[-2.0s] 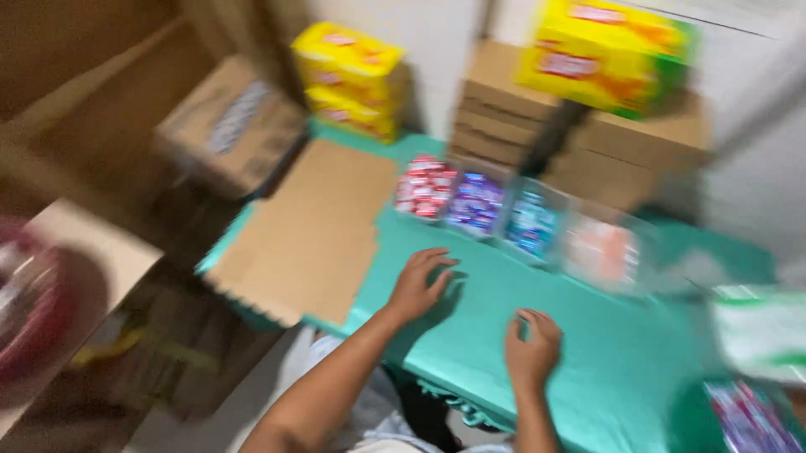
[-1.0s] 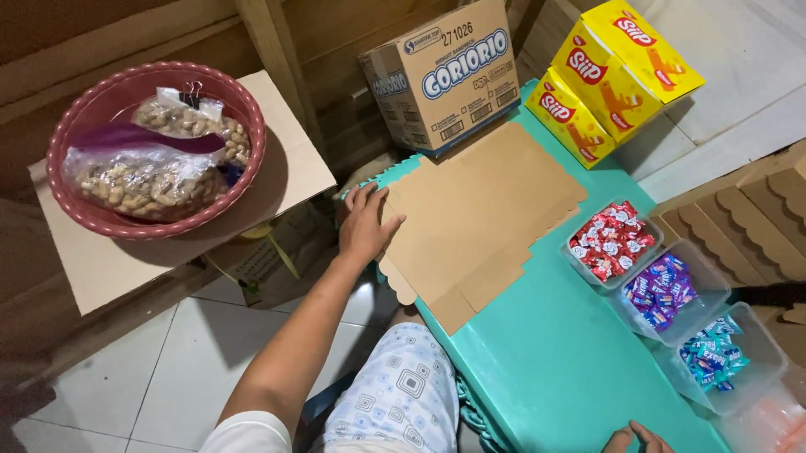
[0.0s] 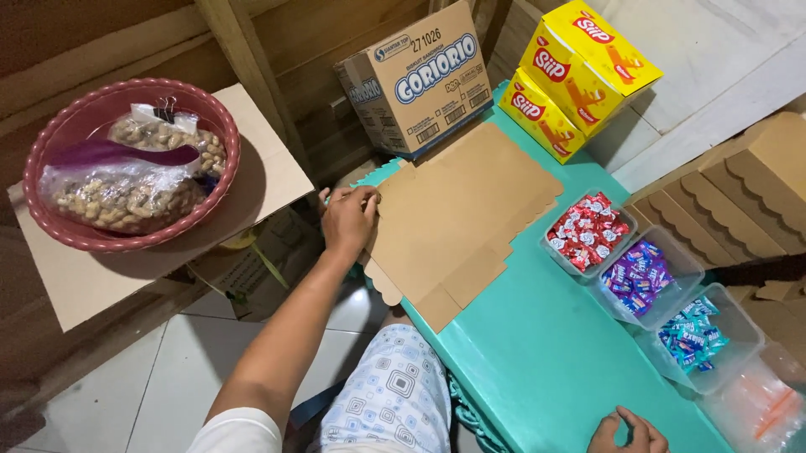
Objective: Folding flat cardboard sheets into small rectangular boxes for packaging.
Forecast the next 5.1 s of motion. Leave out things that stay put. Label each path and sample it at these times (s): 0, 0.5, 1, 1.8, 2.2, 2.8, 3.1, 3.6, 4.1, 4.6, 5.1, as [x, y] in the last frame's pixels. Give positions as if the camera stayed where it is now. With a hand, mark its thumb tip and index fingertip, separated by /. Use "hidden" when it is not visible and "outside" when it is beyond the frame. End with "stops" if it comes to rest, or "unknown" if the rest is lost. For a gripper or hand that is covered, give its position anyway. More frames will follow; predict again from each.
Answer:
flat brown die-cut cardboard sheet: [458, 216] [458, 216] [458, 216] [460, 215] [461, 210] [573, 168] [673, 276] [591, 407] [593, 431] [592, 434] [576, 425]
left hand: [374, 200]/[374, 197] [376, 202]/[371, 194] [381, 195]/[379, 189] [392, 181]/[389, 180] [395, 172]/[396, 166] [516, 142]/[527, 132] [665, 210]/[691, 209] [673, 324]/[680, 315] [618, 425]/[625, 391] [615, 425]/[626, 373] [599, 407]/[612, 351]
right hand: [615, 422]/[618, 417] [613, 420]/[616, 415] [612, 420]/[616, 415] [613, 419]/[619, 413] [614, 418]/[620, 412] [619, 425]/[626, 418] [674, 427]/[648, 399] outside outside [618, 422]/[633, 401] [626, 440]/[673, 439]

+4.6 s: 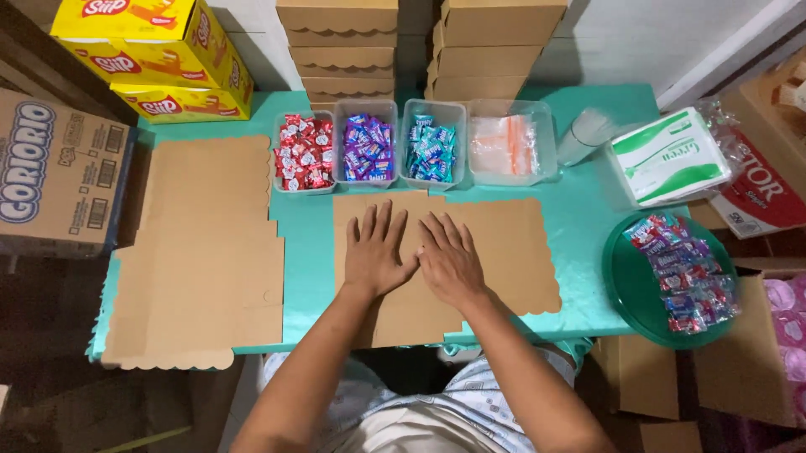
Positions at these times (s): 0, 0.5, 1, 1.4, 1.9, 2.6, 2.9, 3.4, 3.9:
flat brown die-cut cardboard sheet: [441, 264] [431, 269] [432, 264] [438, 290] [438, 317] [440, 263] [429, 266] stops
left hand: [418, 256]/[402, 215] [405, 256]/[381, 211] [386, 252]/[373, 216] [332, 316]/[351, 297] [329, 350]/[342, 328] [326, 239]/[324, 244] [361, 246]/[345, 235] [404, 267]/[401, 238] [381, 271]/[369, 236]
right hand: [422, 251]/[421, 226] [436, 254]/[461, 219] [488, 247]/[516, 216] [550, 303]/[529, 274] [560, 343]/[545, 320] [559, 248]/[566, 230] [506, 257]/[519, 233] [410, 279]/[414, 242] [473, 264]/[496, 230]

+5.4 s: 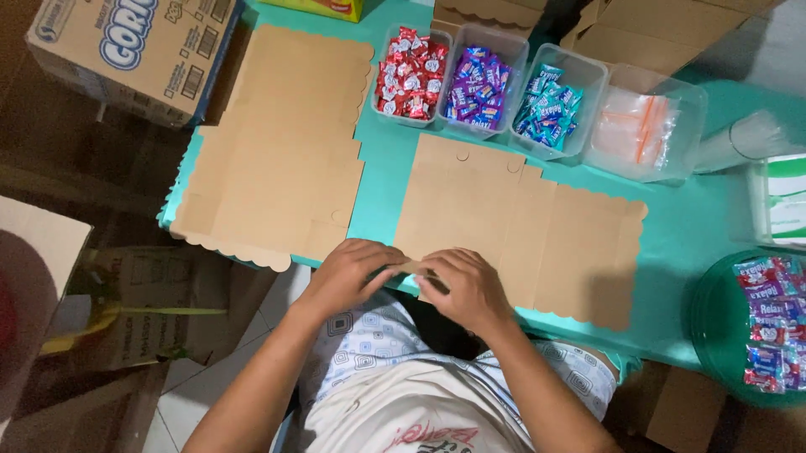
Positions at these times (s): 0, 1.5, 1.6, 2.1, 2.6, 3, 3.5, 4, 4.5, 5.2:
left hand: [396, 273]/[402, 264] [399, 214]/[406, 212] [397, 211]/[407, 210] [428, 276]/[435, 275] [448, 309]/[437, 285] [441, 279]/[440, 276] [445, 240]/[445, 243] [439, 228]/[444, 225] [440, 244]/[447, 224] [429, 233]/[443, 225]
right hand: [422, 278]/[421, 271] [425, 243]/[421, 227] [449, 251]/[447, 229] [483, 322]/[487, 288] [487, 308]/[490, 283] [504, 280]/[500, 287] [503, 252]/[502, 260] [496, 257]/[496, 241] [460, 246]/[456, 230] [505, 270]/[511, 243]

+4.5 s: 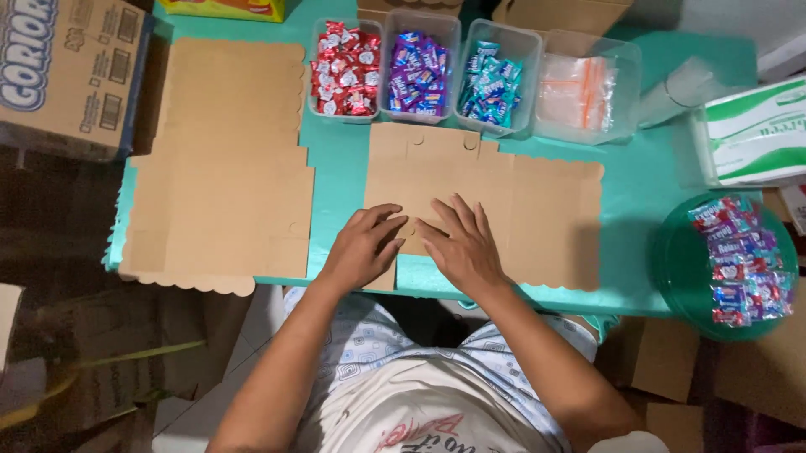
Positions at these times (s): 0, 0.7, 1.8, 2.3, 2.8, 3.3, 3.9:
left hand: [400, 242]/[405, 221] [387, 233]/[400, 222] [484, 250]/[486, 242] [474, 248]/[476, 228] [471, 247]/[478, 225] [474, 256]/[480, 253] [521, 289]/[525, 264]
right hand: [423, 240]/[416, 224] [470, 256]/[472, 229] [512, 249]/[512, 249] [505, 248]/[505, 249] [475, 244]/[475, 243] [501, 274]/[504, 269] [568, 284]/[574, 267]

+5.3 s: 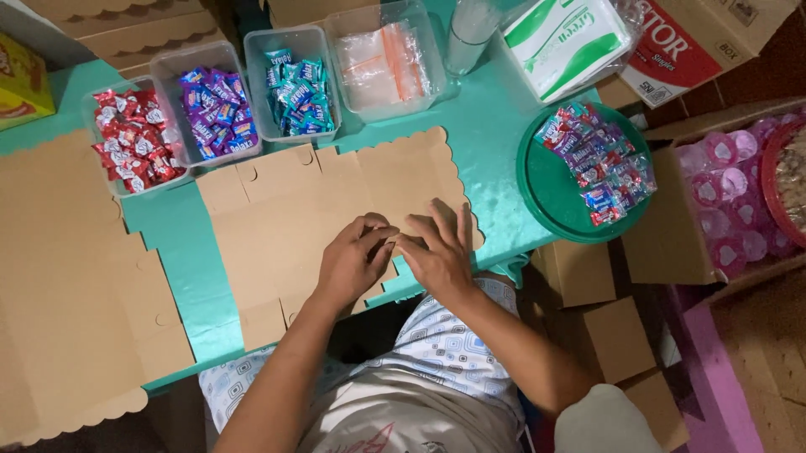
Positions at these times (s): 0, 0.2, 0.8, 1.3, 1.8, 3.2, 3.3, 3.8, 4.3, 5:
left hand: [392, 248]/[396, 235] [391, 248]/[398, 230] [423, 259]/[422, 252] [460, 252]/[459, 233] [461, 252]/[461, 234] [456, 250]/[458, 231] [454, 248]/[460, 220] [455, 250]/[457, 228] [361, 282]/[369, 269] [203, 222]/[196, 209]
right hand: [398, 239]/[401, 238] [402, 244]/[403, 238] [463, 251]/[460, 241] [478, 246]/[475, 230] [481, 242]/[485, 243] [467, 230]/[463, 220] [467, 223]/[463, 217] [466, 221]/[463, 220] [475, 235]/[484, 214] [289, 224]/[287, 202]

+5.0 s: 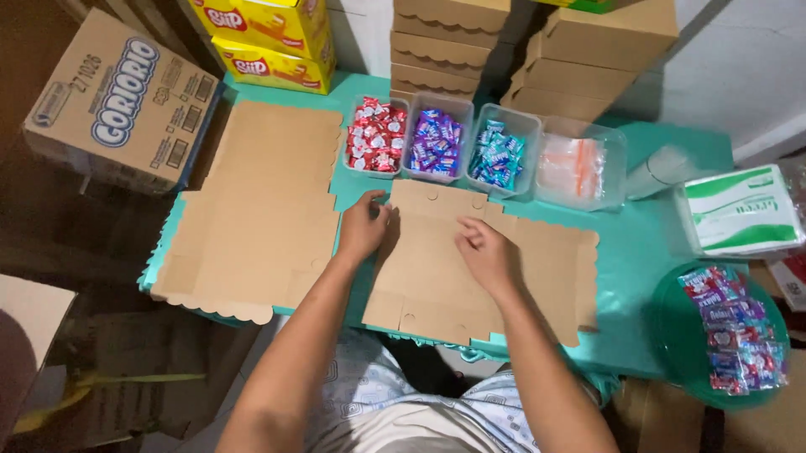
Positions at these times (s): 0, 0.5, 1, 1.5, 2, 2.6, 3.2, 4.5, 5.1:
left hand: [388, 208]/[384, 196] [390, 192]/[391, 186] [380, 223]/[381, 219] [384, 231]/[383, 225] [383, 234]/[381, 230] [421, 214]/[422, 215] [424, 203]/[423, 191] [416, 236]/[428, 219] [410, 230]/[417, 225]
right hand: [457, 240]/[460, 223] [422, 208]/[425, 194] [422, 229]/[411, 221] [410, 227]/[402, 225] [392, 224]/[377, 223] [493, 218]/[493, 204] [486, 216]/[485, 204] [467, 244]/[465, 238] [422, 252]/[427, 231]

